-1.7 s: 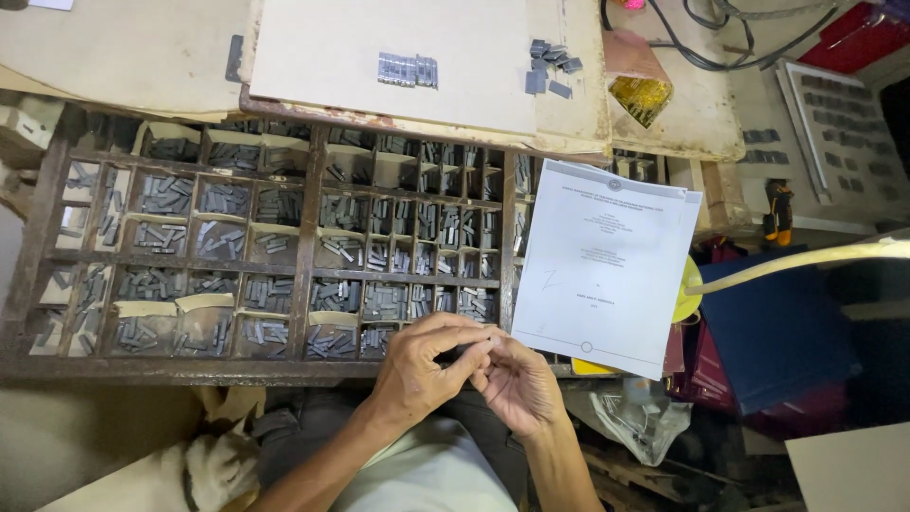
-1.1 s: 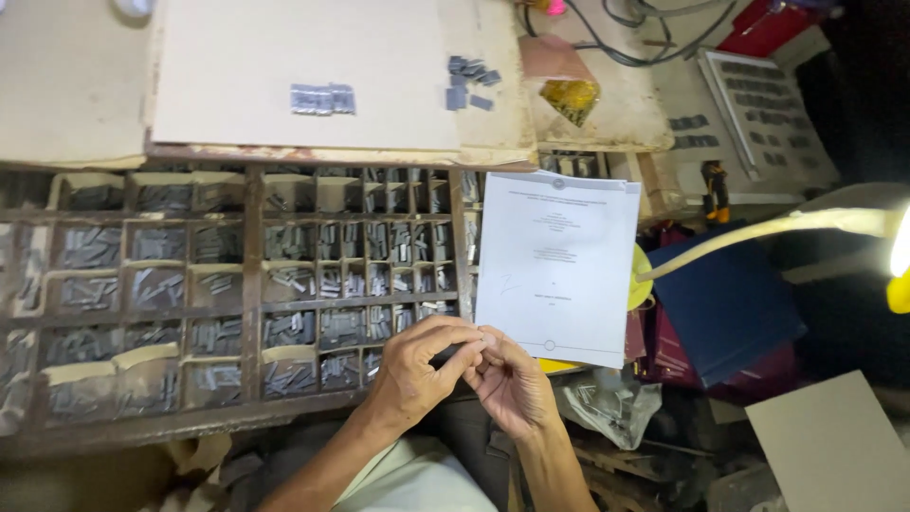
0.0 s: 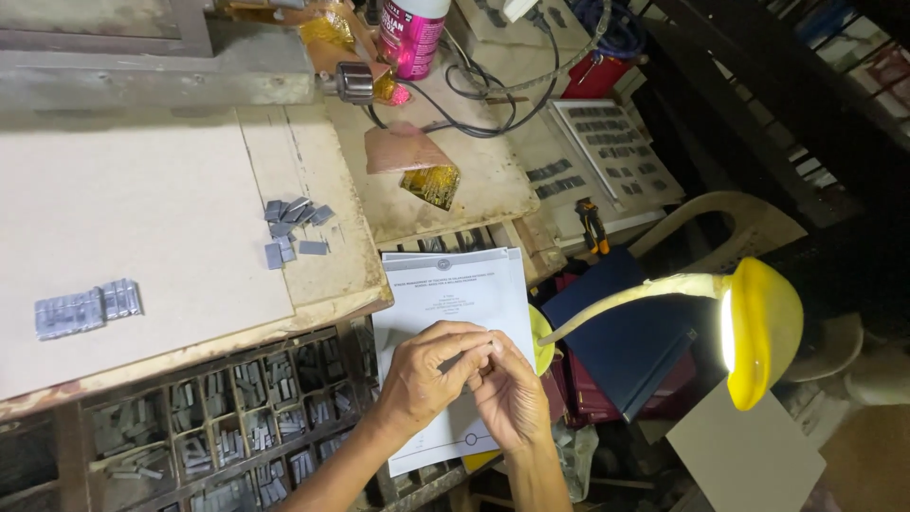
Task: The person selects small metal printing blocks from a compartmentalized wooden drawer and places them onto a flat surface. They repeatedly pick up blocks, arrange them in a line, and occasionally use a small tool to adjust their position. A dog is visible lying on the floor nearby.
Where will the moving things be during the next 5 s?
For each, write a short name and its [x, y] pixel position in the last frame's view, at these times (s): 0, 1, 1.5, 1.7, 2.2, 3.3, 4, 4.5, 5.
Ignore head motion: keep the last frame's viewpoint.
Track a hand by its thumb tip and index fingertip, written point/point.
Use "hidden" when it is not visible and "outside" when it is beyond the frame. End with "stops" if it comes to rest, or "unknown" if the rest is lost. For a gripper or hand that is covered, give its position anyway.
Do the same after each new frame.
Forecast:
small metal type piece: [492, 343] [488, 343] [485, 344] [492, 350] [492, 352] [491, 353] [492, 375] [472, 430] [421, 467]
left hand: [490, 355]/[492, 334] [483, 348]/[486, 331] [481, 347]/[485, 339] [483, 354]/[491, 341] [487, 359]/[490, 341] [487, 360]/[491, 341] [480, 376]/[493, 363] [456, 453]/[458, 428] outside/[393, 508]
right hand: [492, 345]/[484, 338] [488, 345]/[478, 332] [482, 350]/[474, 341] [488, 356]/[491, 344] [487, 358]/[494, 346] [485, 361]/[490, 346] [501, 374]/[491, 368] [495, 422]/[480, 420] [443, 477]/[439, 440]

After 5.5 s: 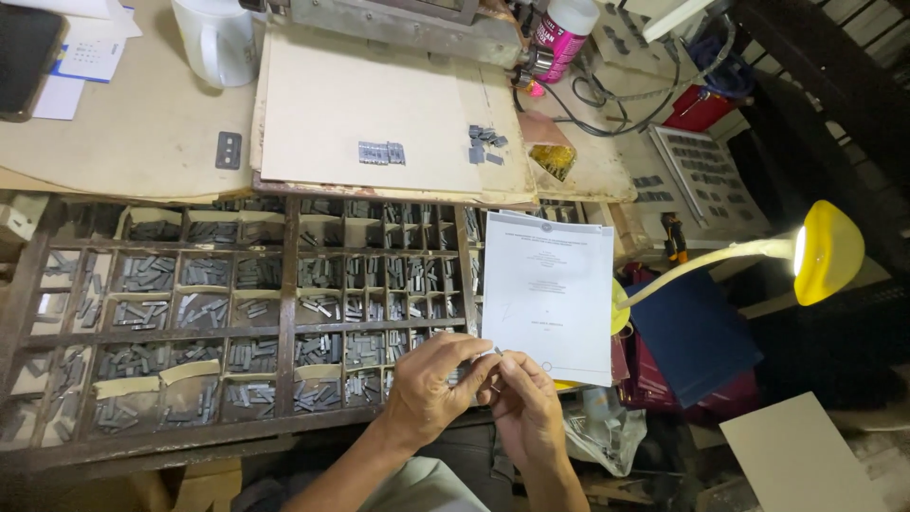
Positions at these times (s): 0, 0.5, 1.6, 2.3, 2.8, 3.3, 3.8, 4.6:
small metal type piece: [496, 353] [496, 355] [461, 343] [423, 192] [397, 170] [393, 165] [389, 159] hidden
left hand: [498, 363]/[488, 346] [496, 364]/[488, 351] [456, 349]/[456, 335] [337, 152]/[362, 110] [356, 138]/[389, 126] [354, 141]/[387, 134] [356, 144]/[383, 138] [352, 145]/[367, 121]
right hand: [505, 362]/[492, 368] [506, 364]/[492, 372] [467, 345]/[455, 353] [439, 210]/[449, 184] [407, 179]/[414, 154] [399, 178]/[404, 160] [391, 169]/[396, 156] [419, 165]/[425, 144]

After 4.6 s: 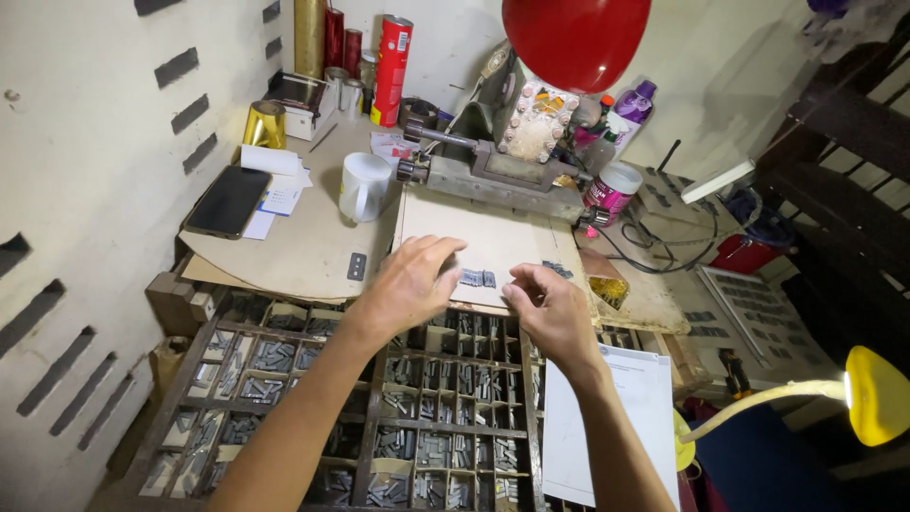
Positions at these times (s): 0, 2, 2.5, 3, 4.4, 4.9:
stack of printed white sheets: [619, 431] [619, 431] [604, 421] [561, 463] [535, 447] [534, 445]
left hand: [457, 273]/[469, 256] [454, 486]/[461, 461] [455, 486]/[461, 469] [504, 435]/[525, 434] [453, 452]/[464, 429] [463, 448]/[474, 426]
right hand: [504, 290]/[509, 274] outside [653, 477]/[653, 489] outside outside outside

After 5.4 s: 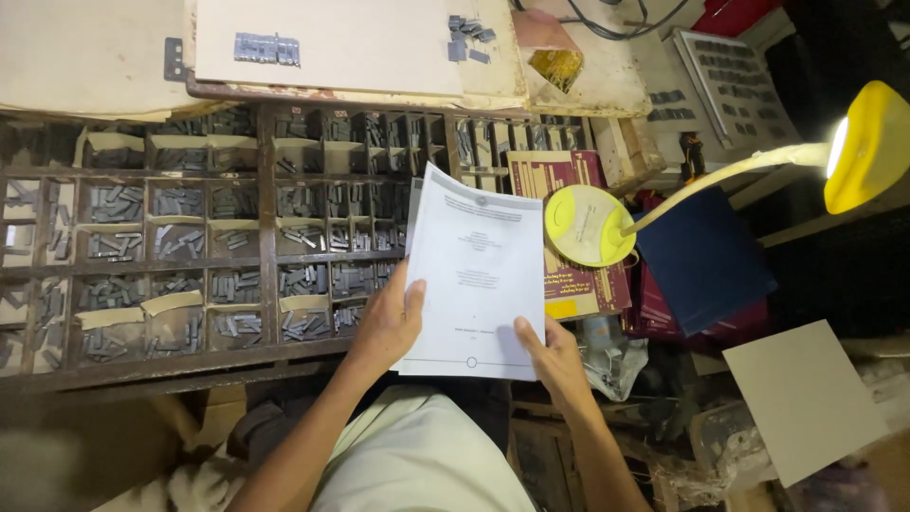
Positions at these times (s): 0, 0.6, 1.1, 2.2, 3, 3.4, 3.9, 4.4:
stack of printed white sheets: [473, 277] [570, 302] [532, 255] [402, 250] stops
small metal type piece: hidden hidden hidden hidden [100, 342] [103, 379] [114, 402] hidden
left hand: [420, 279]/[421, 256] [432, 309]/[443, 288] [438, 263]/[442, 235] [295, 381]/[295, 351] [145, 403]/[127, 383] [124, 404]/[56, 399] [102, 424]/[76, 405] [41, 447]/outside
right hand: [519, 316]/[514, 314] [548, 340]/[545, 331] [563, 313]/[560, 298] [228, 345]/[232, 345] [104, 343]/[102, 344] [126, 367]/[116, 371] [131, 385]/[145, 410] [50, 337]/[63, 308]

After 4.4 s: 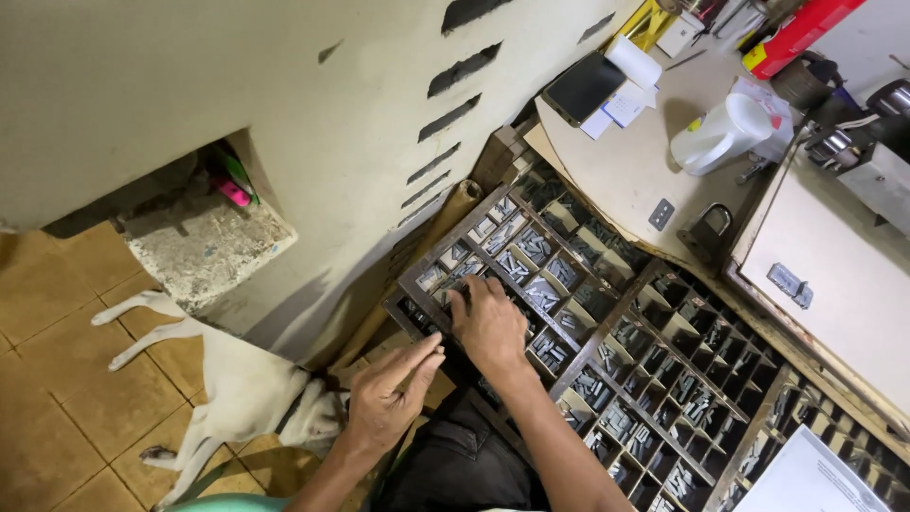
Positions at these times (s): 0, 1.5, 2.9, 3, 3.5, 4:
left hand: [439, 365]/[435, 337] [441, 348]/[440, 332] [525, 439]/[549, 433] [528, 439]/[546, 429] [465, 420]/[473, 406] [557, 452]/[568, 445]
right hand: [452, 291]/[465, 279] [467, 293]/[459, 293] [660, 455]/[657, 445] [682, 443]/[680, 430] [664, 412]/[671, 406] [656, 471]/[658, 455]

